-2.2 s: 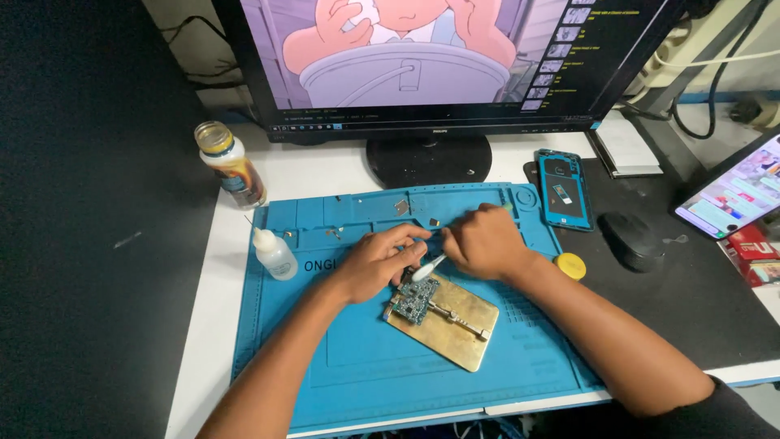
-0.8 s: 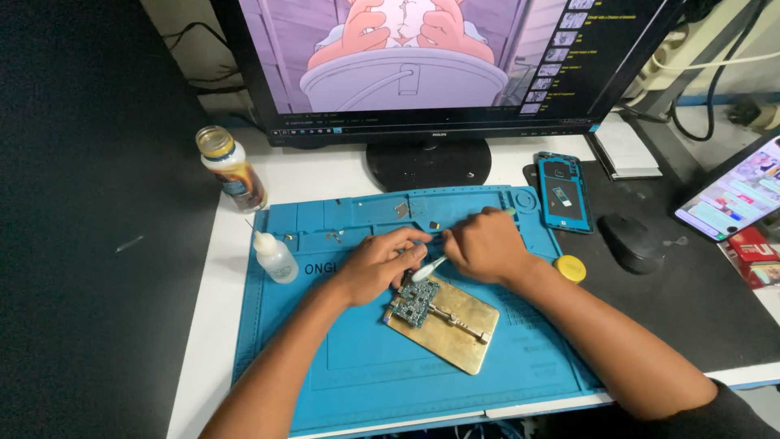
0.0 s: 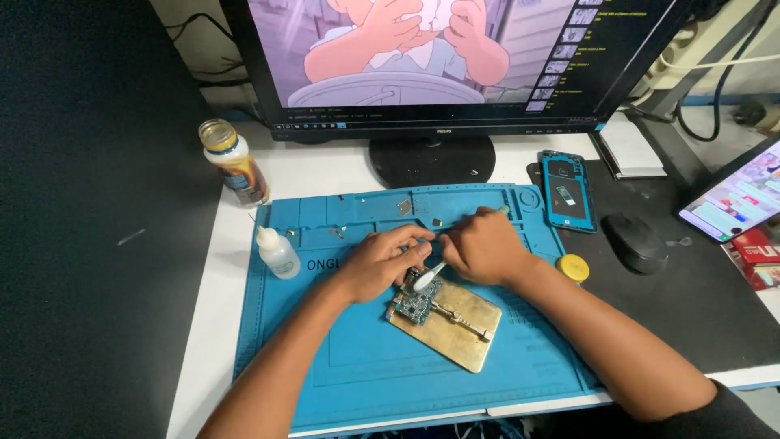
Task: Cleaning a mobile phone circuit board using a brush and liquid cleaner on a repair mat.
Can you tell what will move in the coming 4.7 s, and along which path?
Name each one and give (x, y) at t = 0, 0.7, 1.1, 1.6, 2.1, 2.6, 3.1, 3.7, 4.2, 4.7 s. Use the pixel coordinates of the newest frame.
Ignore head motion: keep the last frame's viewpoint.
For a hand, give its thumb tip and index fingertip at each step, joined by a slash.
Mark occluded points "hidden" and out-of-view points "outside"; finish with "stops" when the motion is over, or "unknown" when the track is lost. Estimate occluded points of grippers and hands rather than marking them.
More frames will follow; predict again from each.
white and green toothbrush: (440, 267) (434, 282) (435, 282) (433, 277) (436, 267) (444, 259) (430, 279) (435, 268) (438, 266) (443, 260)
left hand: (431, 246)/(436, 240) (431, 246)/(436, 241) (433, 246)/(438, 242) (430, 245)/(435, 241) (431, 246)/(436, 242) (430, 244)/(437, 239) (427, 242)/(434, 239) (424, 239)/(434, 237) (421, 232)/(435, 236) (424, 237)/(440, 237)
right hand: (437, 240)/(467, 255) (430, 253)/(459, 266) (431, 254)/(458, 266) (431, 247)/(460, 264) (436, 237)/(464, 253) (446, 231)/(472, 247) (427, 253)/(457, 268) (433, 242)/(461, 255) (438, 237)/(465, 250) (444, 236)/(470, 248)

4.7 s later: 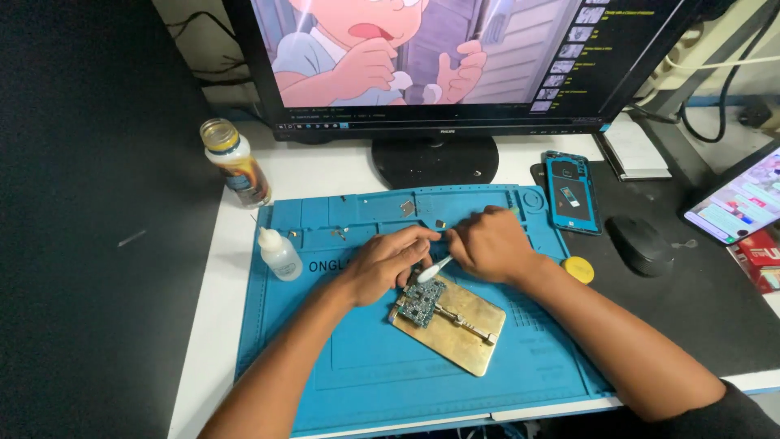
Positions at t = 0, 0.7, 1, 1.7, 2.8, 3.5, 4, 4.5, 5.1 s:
white and green toothbrush: (445, 261) (431, 287) (439, 275) (438, 273) (434, 283) (437, 277) (438, 277) (439, 275) (433, 286)
right hand: (445, 237)/(472, 249) (426, 260)/(453, 272) (440, 244)/(470, 261) (439, 246)/(470, 259) (429, 254)/(459, 271) (435, 245)/(469, 265) (436, 244)/(472, 266) (437, 246)/(471, 263) (433, 255)/(460, 269)

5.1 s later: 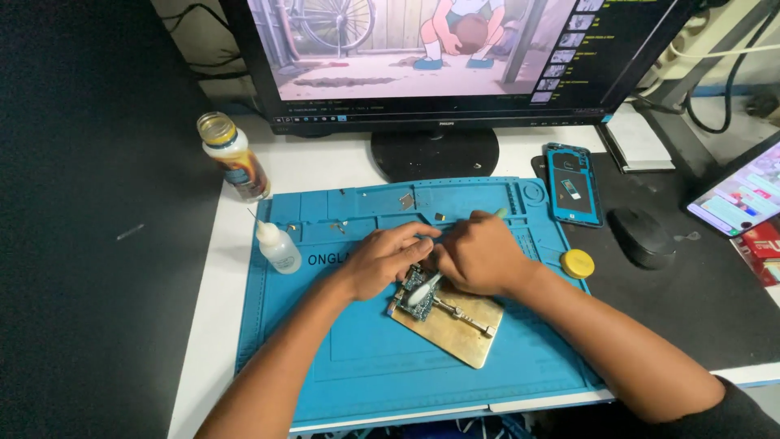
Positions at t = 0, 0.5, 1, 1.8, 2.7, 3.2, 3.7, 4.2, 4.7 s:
white and green toothbrush: (434, 280) (438, 278) (434, 281) (432, 280) (439, 264) (448, 258) (444, 265) (440, 276) (432, 290)
right hand: (433, 250)/(461, 264) (434, 246)/(468, 263) (428, 252)/(460, 264) (429, 252)/(458, 264) (438, 237)/(467, 248) (450, 230)/(480, 243) (445, 237)/(476, 250) (438, 248)/(469, 259) (425, 259)/(455, 271)

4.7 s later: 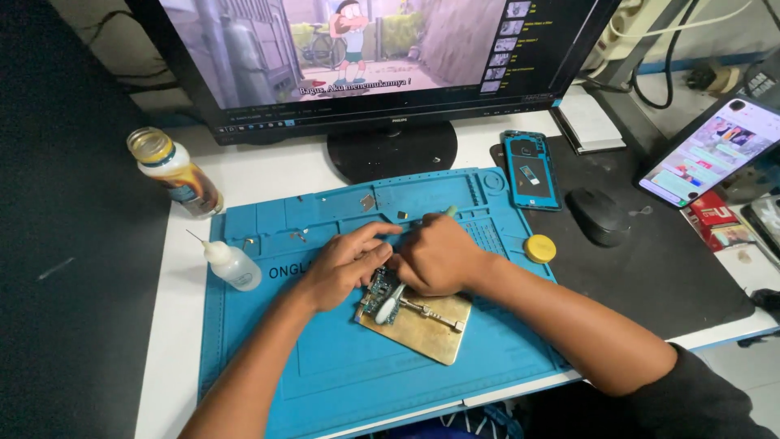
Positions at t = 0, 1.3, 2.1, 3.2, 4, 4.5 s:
white and green toothbrush: (400, 291) (407, 282) (409, 279) (412, 276) (419, 260) (413, 275)
right hand: (390, 261)/(422, 269) (399, 255)/(432, 261) (402, 253)/(436, 257) (405, 248)/(438, 254) (416, 232)/(449, 240) (407, 250)/(441, 255)

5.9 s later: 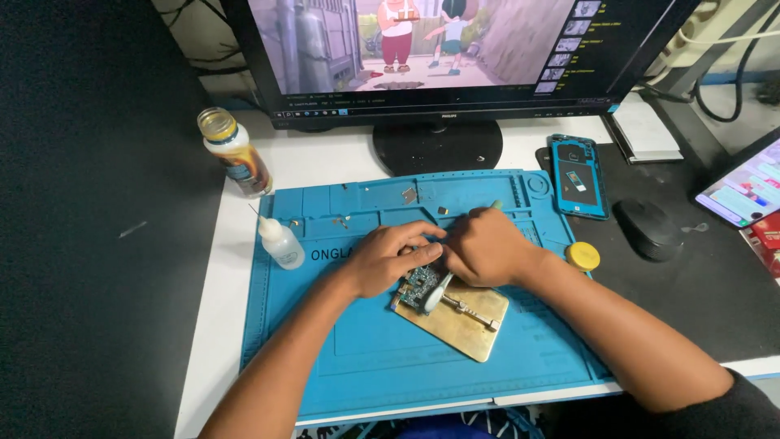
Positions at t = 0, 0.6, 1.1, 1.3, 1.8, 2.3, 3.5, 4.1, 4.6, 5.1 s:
white and green toothbrush: (446, 280) (455, 261) (456, 261) (447, 281) (451, 276) (456, 261) (457, 254) (448, 271) (446, 280) (444, 269)
right hand: (437, 249)/(471, 258) (451, 234)/(482, 243) (452, 236)/(485, 244) (442, 253)/(475, 259) (443, 250)/(476, 254) (455, 236)/(487, 244) (455, 226)/(485, 235) (443, 242)/(476, 252) (440, 250)/(472, 257) (442, 239)/(472, 249)

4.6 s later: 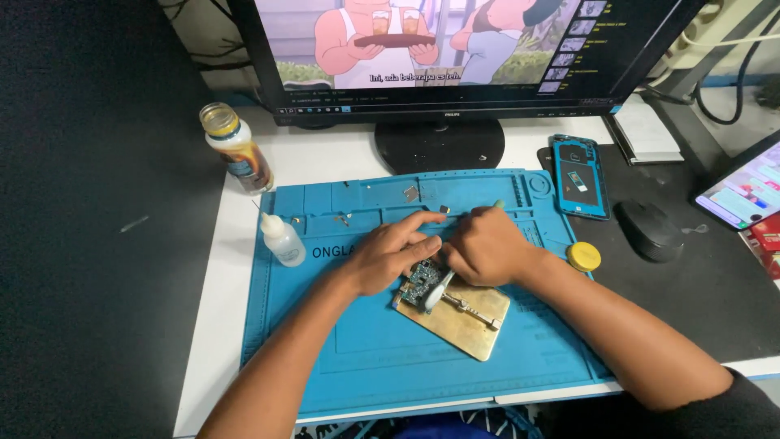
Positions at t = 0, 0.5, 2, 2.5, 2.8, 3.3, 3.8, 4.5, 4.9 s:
white and green toothbrush: (447, 279) (445, 268) (447, 253) (435, 258) (469, 235) (447, 250) (448, 242) (441, 249) (440, 254)
right hand: (442, 249)/(474, 256) (444, 238)/(474, 249) (449, 225)/(477, 239) (437, 230)/(465, 245) (447, 228)/(476, 243) (451, 221)/(481, 238) (457, 216)/(485, 233) (449, 224)/(477, 235) (444, 229)/(473, 242)

